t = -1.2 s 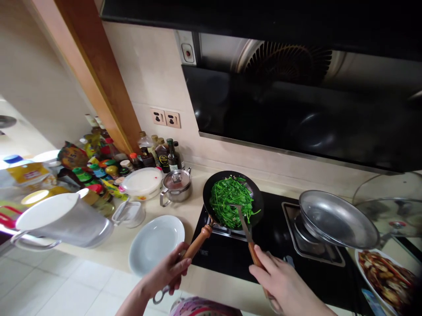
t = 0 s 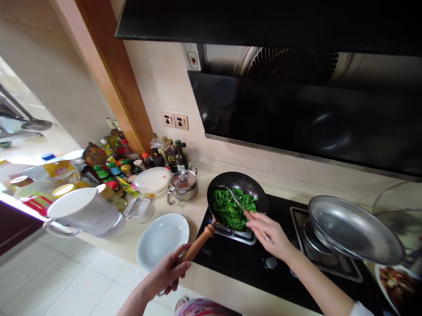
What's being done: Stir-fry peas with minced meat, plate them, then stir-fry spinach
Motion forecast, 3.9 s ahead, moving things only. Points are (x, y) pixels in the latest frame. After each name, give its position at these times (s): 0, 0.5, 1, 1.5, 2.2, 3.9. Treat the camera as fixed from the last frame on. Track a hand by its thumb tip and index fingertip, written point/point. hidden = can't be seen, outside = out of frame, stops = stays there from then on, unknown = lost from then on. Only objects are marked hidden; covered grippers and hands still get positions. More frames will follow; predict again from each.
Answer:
metal spatula with wooden handle: (244, 211) (246, 226) (259, 207) (274, 205) (279, 200) hidden
green spinach: (233, 208) (230, 204) (228, 197) (225, 198) (235, 201) hidden
right hand: (257, 228)/(249, 227) (263, 259)/(250, 254) (267, 221)/(261, 218) (283, 210)/(281, 207) (295, 200)/(293, 199) unknown

